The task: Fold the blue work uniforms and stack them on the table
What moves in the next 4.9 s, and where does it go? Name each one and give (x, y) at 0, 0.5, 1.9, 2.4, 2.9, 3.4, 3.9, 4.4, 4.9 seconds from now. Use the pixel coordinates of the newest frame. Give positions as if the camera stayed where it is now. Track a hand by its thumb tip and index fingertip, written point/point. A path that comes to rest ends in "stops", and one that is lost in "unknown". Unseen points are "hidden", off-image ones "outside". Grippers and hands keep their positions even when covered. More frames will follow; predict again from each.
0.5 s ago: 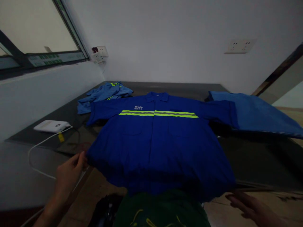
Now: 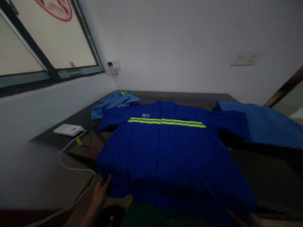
dark blue work shirt with reflective stripes: (161, 150) (162, 147) (164, 147) (163, 147) (164, 147) (163, 148) (159, 146) (151, 146) (148, 141)
left hand: (110, 174)/(113, 171) (111, 173)/(113, 173) (109, 192)/(104, 192) (108, 196)/(105, 195) (114, 184)/(112, 180) (108, 183)/(108, 184) (106, 179)/(103, 177) (97, 163)/(99, 163) (97, 165)/(100, 161)

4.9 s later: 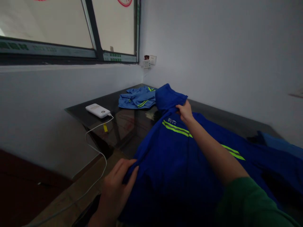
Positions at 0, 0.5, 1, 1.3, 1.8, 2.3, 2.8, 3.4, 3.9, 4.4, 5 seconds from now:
dark blue work shirt with reflective stripes: (187, 158) (210, 173) (213, 175) (213, 177) (205, 170) (199, 166) (203, 170) (202, 170) (203, 169) (207, 166) (198, 152)
left hand: (137, 169)/(138, 163) (176, 205)/(179, 206) (188, 220)/(190, 218) (153, 194)/(150, 193) (155, 198)/(156, 197) (143, 198)/(143, 193) (159, 224)/(165, 219) (164, 216)/(170, 221) (168, 223)/(176, 221) (182, 200)/(187, 203) (174, 112)/(177, 112)
right hand: (176, 105)/(179, 98) (213, 137)/(217, 129) (217, 150)/(220, 147) (215, 148)/(214, 141) (163, 151)/(162, 148) (165, 141)/(163, 140) (186, 153)/(186, 140) (192, 154)/(184, 138) (192, 155)/(182, 141) (206, 134)/(202, 132) (205, 130)/(203, 129)

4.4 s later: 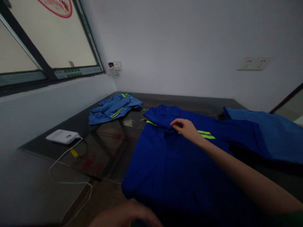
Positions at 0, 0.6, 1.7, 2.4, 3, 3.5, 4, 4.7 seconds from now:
dark blue work shirt with reflective stripes: (180, 158) (176, 145) (176, 143) (176, 149) (175, 150) (177, 146) (177, 150) (181, 148)
left hand: (144, 209)/(154, 209) (147, 113)/(150, 111) (156, 107)/(155, 108) (157, 108)/(156, 110) (158, 108)/(157, 109) (154, 107)/(156, 103) (161, 114)/(158, 110) (163, 124)/(166, 124)
right hand: (173, 126)/(170, 126) (176, 122)/(175, 121) (185, 123)/(187, 123) (189, 121)/(191, 111) (186, 128)/(182, 124) (193, 133)/(189, 128) (186, 139)/(181, 137) (181, 143)/(178, 136)

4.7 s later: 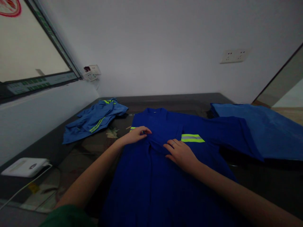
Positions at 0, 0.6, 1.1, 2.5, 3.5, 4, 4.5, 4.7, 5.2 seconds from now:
left hand: (147, 134)/(151, 133) (146, 143)/(149, 143) (147, 143)/(146, 142) (144, 145)/(144, 147) (149, 148)/(152, 145) (150, 145)/(150, 145) (150, 145)/(149, 145) (148, 150)/(151, 149) (148, 160)/(155, 149)
right hand: (168, 155)/(164, 147) (166, 153)/(164, 152) (152, 145)/(147, 141) (147, 144)/(147, 143) (156, 161)/(149, 156) (160, 156)/(156, 153) stops

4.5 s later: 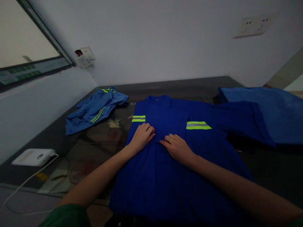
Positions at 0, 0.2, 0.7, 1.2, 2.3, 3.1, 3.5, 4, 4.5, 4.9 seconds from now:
left hand: (154, 134)/(153, 134) (153, 139)/(155, 137) (152, 148)/(160, 138) (145, 127)/(149, 122) (148, 130)/(150, 131) (144, 124)/(148, 123) (151, 140)/(151, 128) (147, 130)/(147, 121) (148, 122)/(150, 116) (158, 130)/(163, 122)
right hand: (164, 144)/(160, 142) (166, 145)/(160, 142) (166, 146)/(160, 143) (151, 132)/(154, 134) (150, 130)/(151, 132) (154, 135)/(156, 132) (157, 143)/(153, 137) (157, 157)/(151, 146) (162, 152)/(156, 140) (170, 164)/(163, 149)

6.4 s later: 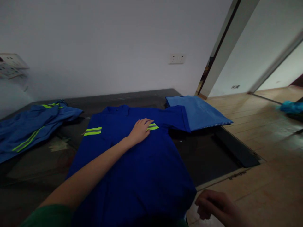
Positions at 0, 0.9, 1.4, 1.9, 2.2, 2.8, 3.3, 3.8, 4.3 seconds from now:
dark blue work shirt with reflective stripes: (130, 161) (130, 166) (115, 165) (110, 170) (113, 168) (115, 166) (110, 169) (112, 168) (112, 163)
left hand: (148, 129)/(153, 121) (138, 99)/(141, 96) (86, 127)/(86, 125) outside outside outside outside outside outside
right hand: (197, 196)/(195, 209) outside/(145, 214) outside outside (108, 157)/(104, 159) (121, 138)/(121, 139) (102, 137)/(102, 134) (124, 130)/(123, 127) (132, 127)/(133, 127)

